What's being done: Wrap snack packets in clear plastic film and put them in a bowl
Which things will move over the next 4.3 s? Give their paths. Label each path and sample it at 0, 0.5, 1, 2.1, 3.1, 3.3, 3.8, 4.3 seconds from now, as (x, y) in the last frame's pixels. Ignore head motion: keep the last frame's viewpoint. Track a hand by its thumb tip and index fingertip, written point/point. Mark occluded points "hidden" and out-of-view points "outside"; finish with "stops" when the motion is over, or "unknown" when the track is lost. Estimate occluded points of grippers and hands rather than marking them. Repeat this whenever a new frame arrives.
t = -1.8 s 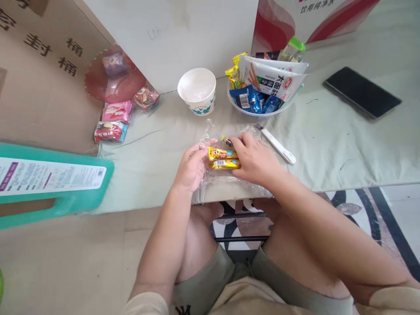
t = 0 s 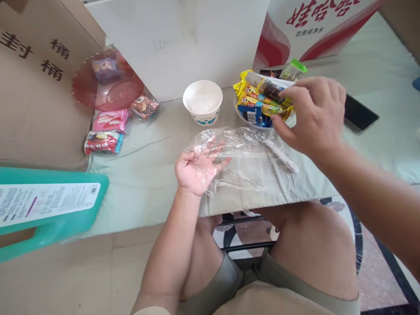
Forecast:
clear plastic film: (236, 162) (239, 165) (226, 168) (236, 176) (238, 194) (253, 224) (242, 182) (241, 173)
left hand: (199, 150)/(204, 162) (201, 152)/(205, 160) (183, 157)/(188, 169) (186, 162)/(185, 167) (205, 189)/(207, 164) (205, 184)/(210, 155) (241, 171)/(238, 159) (234, 169)/(233, 164)
right hand: (271, 115)/(271, 99) (272, 129)/(262, 95) (260, 172)/(253, 170) (270, 159)/(277, 154) (260, 170)/(254, 151) (237, 197)/(234, 189) (247, 160)/(250, 161) (245, 168)/(239, 166)

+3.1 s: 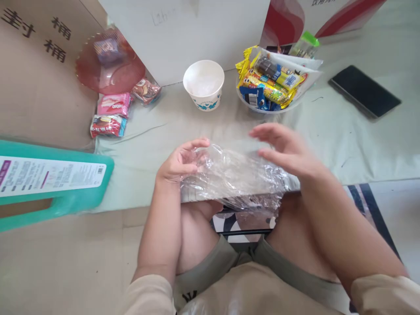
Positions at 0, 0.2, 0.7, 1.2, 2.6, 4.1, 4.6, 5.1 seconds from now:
clear plastic film: (233, 178) (245, 206) (239, 168) (238, 158) (238, 157) (243, 152) (191, 74) (208, 76)
white paper cup with teal print: (204, 85) (204, 85) (204, 85) (204, 85) (204, 85) (204, 85) (204, 85) (209, 74)
left hand: (201, 171)/(204, 148) (200, 165)/(207, 138) (237, 156)/(237, 144) (232, 154)/(231, 149) (230, 156)/(229, 149) (241, 148)/(245, 151) (191, 94)/(189, 92) (209, 95)/(206, 86)
right hand: (257, 155)/(252, 135) (232, 181)/(230, 174) (245, 146)/(248, 147) (243, 153)/(237, 152) (252, 146)/(254, 144) (243, 153)/(250, 140) (257, 132)/(256, 128) (268, 120)/(269, 118)

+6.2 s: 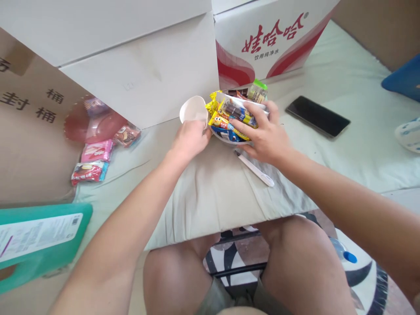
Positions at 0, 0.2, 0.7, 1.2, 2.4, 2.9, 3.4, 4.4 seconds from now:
white paper cup with teal print: (194, 112) (197, 110) (198, 111) (205, 109) (347, 43) (339, 19) hidden hidden
clear bowl full of snacks: (235, 124) (241, 121) (243, 123) (254, 118) (376, 82) (344, 58) hidden hidden
left hand: (209, 129)/(207, 132) (213, 126)/(209, 131) (214, 126)/(209, 129) (214, 122)/(211, 126) (316, 63)/(319, 62) (283, 94)/(282, 99) (283, 91)/(282, 98) (138, 177)/(142, 180)
right hand: (237, 144)/(229, 123) (245, 143)/(237, 121) (263, 134)/(262, 131) (271, 124)/(265, 127) (390, 97)/(377, 94) (358, 64)/(346, 66) unknown

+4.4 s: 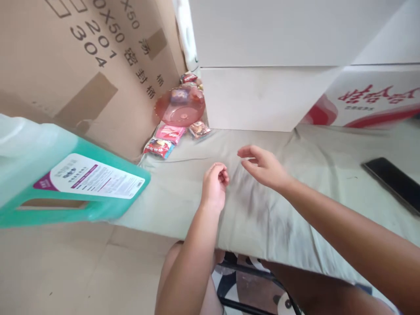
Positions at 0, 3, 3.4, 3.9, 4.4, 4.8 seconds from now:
white paper cup with teal print: hidden outside (354, 149) (341, 153) stops
blue and brown snack packets: (199, 130) (199, 130) (199, 130) (199, 130) (196, 131) (229, 172)
clear plastic film: (199, 130) (199, 130) (199, 130) (199, 130) (196, 131) (229, 175)
left hand: (225, 168)/(223, 172) outside (359, 173)/(375, 171) (227, 171)/(227, 170) (190, 165)/(188, 166) (187, 162)/(188, 167)
right hand: (242, 162)/(235, 156) outside (404, 191)/(400, 194) (304, 201)/(302, 202) (194, 145)/(191, 131) (226, 184)/(223, 161)

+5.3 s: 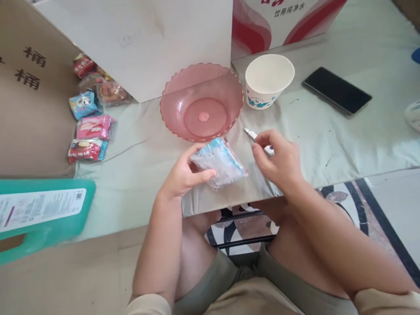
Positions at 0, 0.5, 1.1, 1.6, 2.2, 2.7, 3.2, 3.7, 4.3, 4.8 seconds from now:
blue and brown snack packets: (219, 163) (216, 151) (208, 152) (227, 168) (224, 170) (228, 166) (228, 168) (231, 168) (213, 161) (212, 160)
clear plastic film: (220, 165) (218, 154) (208, 154) (228, 169) (224, 170) (228, 167) (223, 165) (216, 166) (228, 160) (210, 166)
white utility knife: (260, 142) (259, 136) (231, 158) (256, 137) (278, 137) stops
left hand: (220, 174)/(215, 153) (223, 157)/(211, 146) (207, 158)/(193, 141) (222, 171)/(210, 163) (221, 173)/(221, 159) (224, 169)/(221, 166) (207, 161)/(205, 165) (196, 161)/(195, 150) (171, 160)/(172, 162) (176, 171)/(178, 175)
right hand: (252, 147)/(251, 146) (256, 138)/(254, 135) (231, 163)/(237, 175) (258, 141)/(256, 142) (235, 164)/(228, 160) (239, 160)/(231, 152) (240, 157)/(230, 151) (247, 164)/(232, 159) (273, 137)/(269, 141) (244, 160)/(242, 163)

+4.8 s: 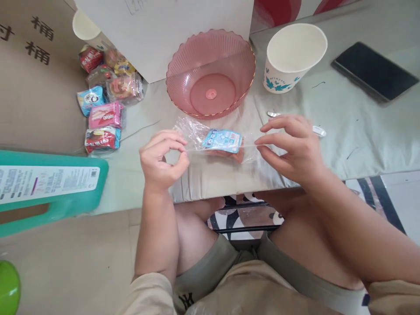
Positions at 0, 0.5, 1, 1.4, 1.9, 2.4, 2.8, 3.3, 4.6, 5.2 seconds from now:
blue and brown snack packets: (222, 144) (224, 158) (214, 160) (220, 160) (234, 156) (219, 121) (208, 95) stops
clear plastic film: (220, 151) (224, 176) (210, 179) (211, 182) (212, 173) (221, 170) (213, 176) (207, 169) (210, 146) (219, 141)
left hand: (185, 153)/(187, 156) (195, 165)/(190, 163) (191, 133)/(190, 140) (191, 135)/(192, 144) (178, 127)/(181, 137) (181, 134)/(181, 139) (188, 139)/(184, 147) (173, 147)/(161, 143) (144, 123)/(148, 129) (174, 151)/(170, 132)
right hand: (257, 145)/(254, 149) (257, 165)/(251, 162) (223, 176)/(213, 168) (223, 172)/(207, 154) (224, 174)/(215, 146) unknown

